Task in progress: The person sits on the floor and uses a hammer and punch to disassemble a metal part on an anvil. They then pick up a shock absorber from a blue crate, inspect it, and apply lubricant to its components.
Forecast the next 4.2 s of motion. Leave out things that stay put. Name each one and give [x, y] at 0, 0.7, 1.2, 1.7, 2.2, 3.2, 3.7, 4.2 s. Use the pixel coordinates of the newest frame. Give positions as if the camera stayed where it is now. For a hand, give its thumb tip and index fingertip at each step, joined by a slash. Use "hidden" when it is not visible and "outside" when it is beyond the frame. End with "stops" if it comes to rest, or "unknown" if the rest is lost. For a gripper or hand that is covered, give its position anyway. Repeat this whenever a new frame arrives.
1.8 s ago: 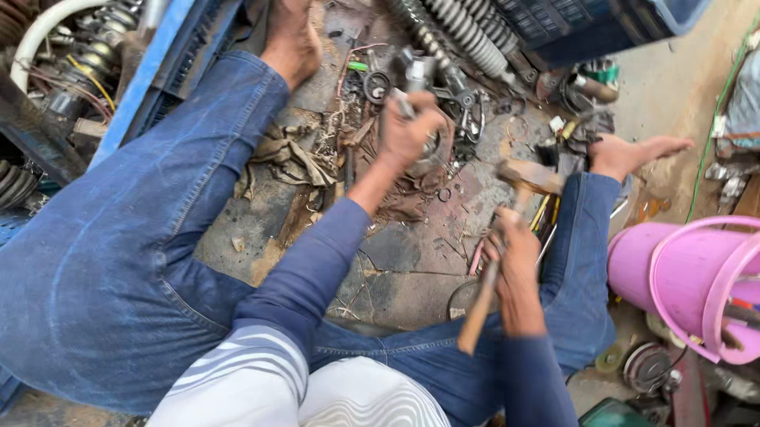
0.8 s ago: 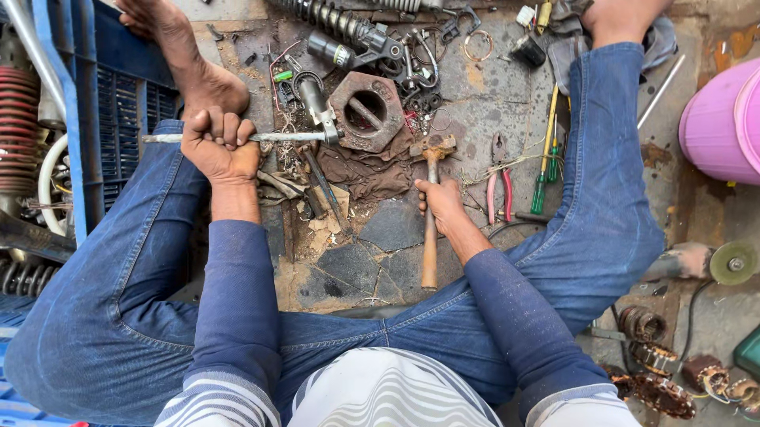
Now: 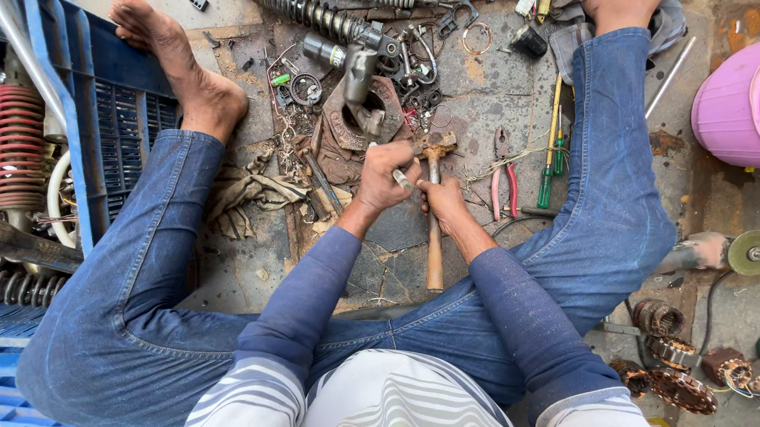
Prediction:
wooden-handled hammer: [435, 190] [436, 185] [436, 188] [564, 209] [451, 172] [409, 133] [408, 142] [364, 113]
long steel rod: [387, 164] [348, 116] [356, 126] [367, 129] [361, 95] [357, 108] stops
metal shock absorber head with cylinder: [361, 89] [332, 61] [318, 67] [301, 63] [317, 67] [311, 61] [323, 72] [309, 66]
left hand: [414, 163]/[398, 168] [383, 120]/[362, 130] [394, 123]/[368, 126] [385, 126]/[369, 126] [376, 104]/[362, 110] [372, 108]/[365, 116] [375, 107]/[366, 116] [376, 112]/[381, 101]
right hand: [420, 182]/[425, 185] [420, 179]/[425, 182] [430, 216]/[441, 168] [511, 260]/[521, 234] [445, 200]/[450, 170] [416, 163]/[425, 123] [419, 165]/[426, 136] [379, 141]/[382, 102]

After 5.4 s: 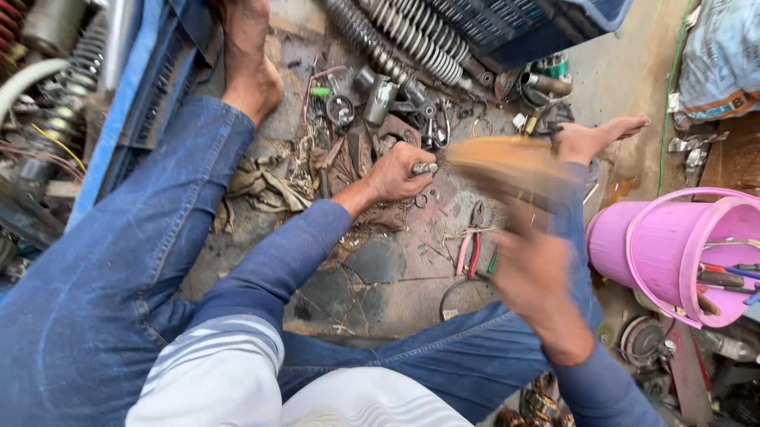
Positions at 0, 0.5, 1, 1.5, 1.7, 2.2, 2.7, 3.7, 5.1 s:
wooden-handled hammer: [513, 196] [472, 195] [480, 193] [501, 223] [677, 286] [672, 314] [502, 216] [377, 253] [387, 259]
long steel rod: [418, 168] [403, 163] [412, 165] [417, 177] [413, 172] [413, 180] [387, 149] [259, 125] [411, 202]
metal shock absorber head with cylinder: [380, 102] [381, 106] [368, 99] [369, 105] [365, 100] [366, 107] [335, 97] [333, 147] [342, 133]
left hand: [426, 179]/[435, 170] [425, 177]/[418, 172] [428, 176]/[423, 170] [424, 179]/[427, 166] [423, 183]/[420, 171] [421, 187]/[418, 172] [411, 164]/[399, 158] [258, 86]/[256, 110] [341, 202]/[343, 150]
right hand: [497, 240]/[504, 204] [480, 230]/[490, 203] [485, 227]/[497, 198] [499, 248]/[514, 219] [584, 290]/[600, 247] [562, 299]/[576, 257] [505, 234]/[486, 238] [365, 258]/[377, 261] [395, 244]/[417, 238]

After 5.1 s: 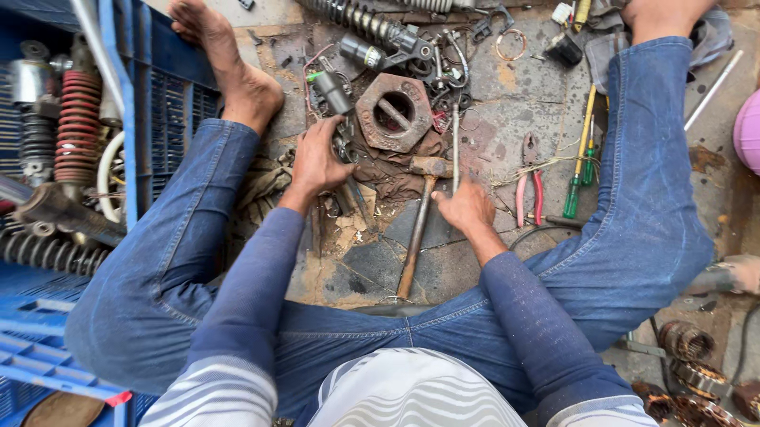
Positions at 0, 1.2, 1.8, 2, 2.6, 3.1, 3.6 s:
long steel rod: [456, 148] [476, 143] stops
metal shock absorber head with cylinder: [334, 101] [276, 152] [294, 185] [330, 223] [557, 260] [666, 388] [597, 354]
left hand: [355, 167]/[341, 117] [264, 180]/[272, 139] [263, 180]/[296, 177] [286, 186]/[326, 210] [336, 167]/[360, 180] unknown
right hand: [434, 196]/[463, 184] [456, 176]/[461, 161] [386, 218]/[400, 159] [345, 271]/[353, 208] [560, 312]/[560, 286] [652, 386]/[645, 395] [615, 346]/[603, 350]

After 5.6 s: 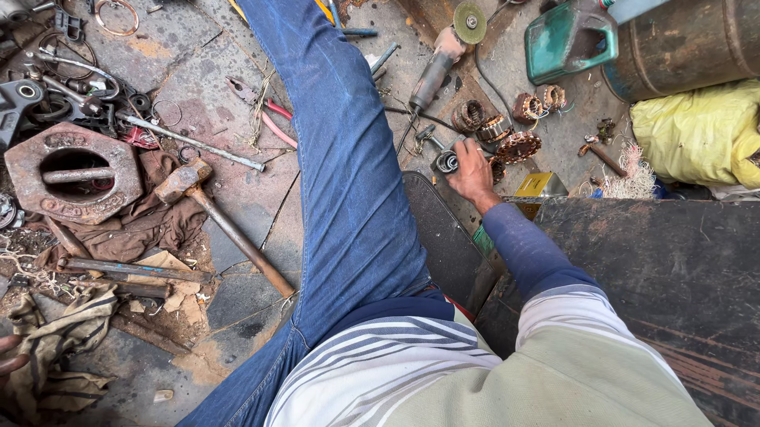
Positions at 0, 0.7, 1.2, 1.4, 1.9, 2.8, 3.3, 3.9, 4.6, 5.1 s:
metal shock absorber head with cylinder: [449, 161] [498, 112] hidden hidden hidden hidden hidden hidden hidden hidden
right hand: [452, 179]/[456, 151] [488, 145]/[481, 99] unknown

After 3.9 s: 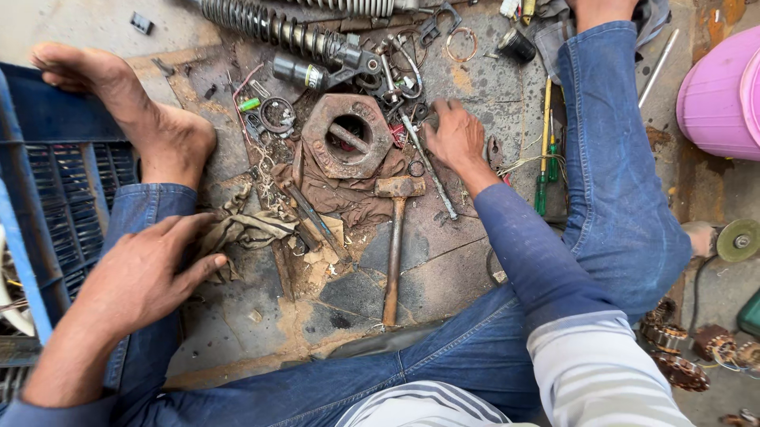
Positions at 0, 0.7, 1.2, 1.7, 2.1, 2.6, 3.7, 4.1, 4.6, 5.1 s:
small shiny metal piece: [281, 117] [281, 117] [281, 117] [281, 117] [281, 117] hidden hidden [310, 133] [333, 202] [583, 12]
left hand: [226, 259]/[210, 215] [225, 257]/[209, 208] [196, 263]/[165, 214] [183, 270]/[142, 220] [168, 275]/[119, 222] [159, 274]/[102, 218] [164, 273]/[115, 221] [174, 284]/[134, 223] [189, 292]/[158, 232] [192, 302]/[168, 241]
right hand: [428, 128]/[438, 110] [439, 87]/[451, 76] [339, 231]/[328, 209] [277, 254]/[271, 251] [289, 181]/[287, 180] [297, 120]/[298, 120] [285, 123]/[288, 117] [305, 132]/[307, 116] [336, 220]/[323, 199] [524, 21]/[515, 7]

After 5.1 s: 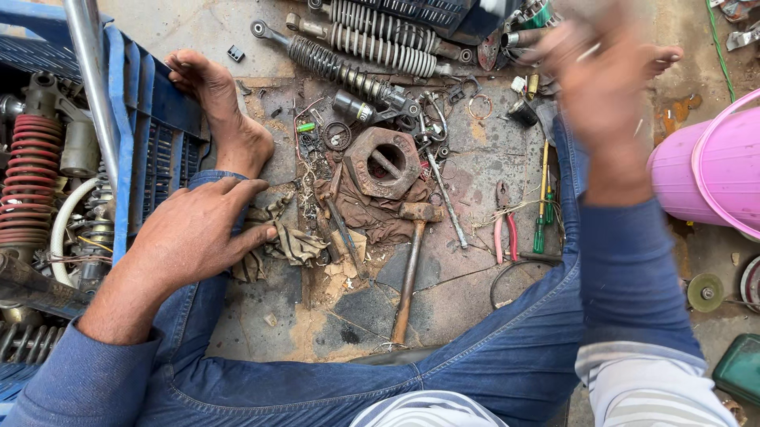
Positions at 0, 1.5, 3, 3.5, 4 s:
dirty striped work glove: [285, 241] [274, 271] [287, 270] stops
left hand: [273, 232]/[261, 182] [262, 229]/[242, 178] [247, 200]/[223, 144] [232, 76]/[193, 60] [258, 84]/[223, 51]
right hand: [552, 52]/[546, 45] [303, 285]/[290, 270] [408, 299]/[401, 273] [427, 276]/[424, 243] [432, 283]/[425, 252]

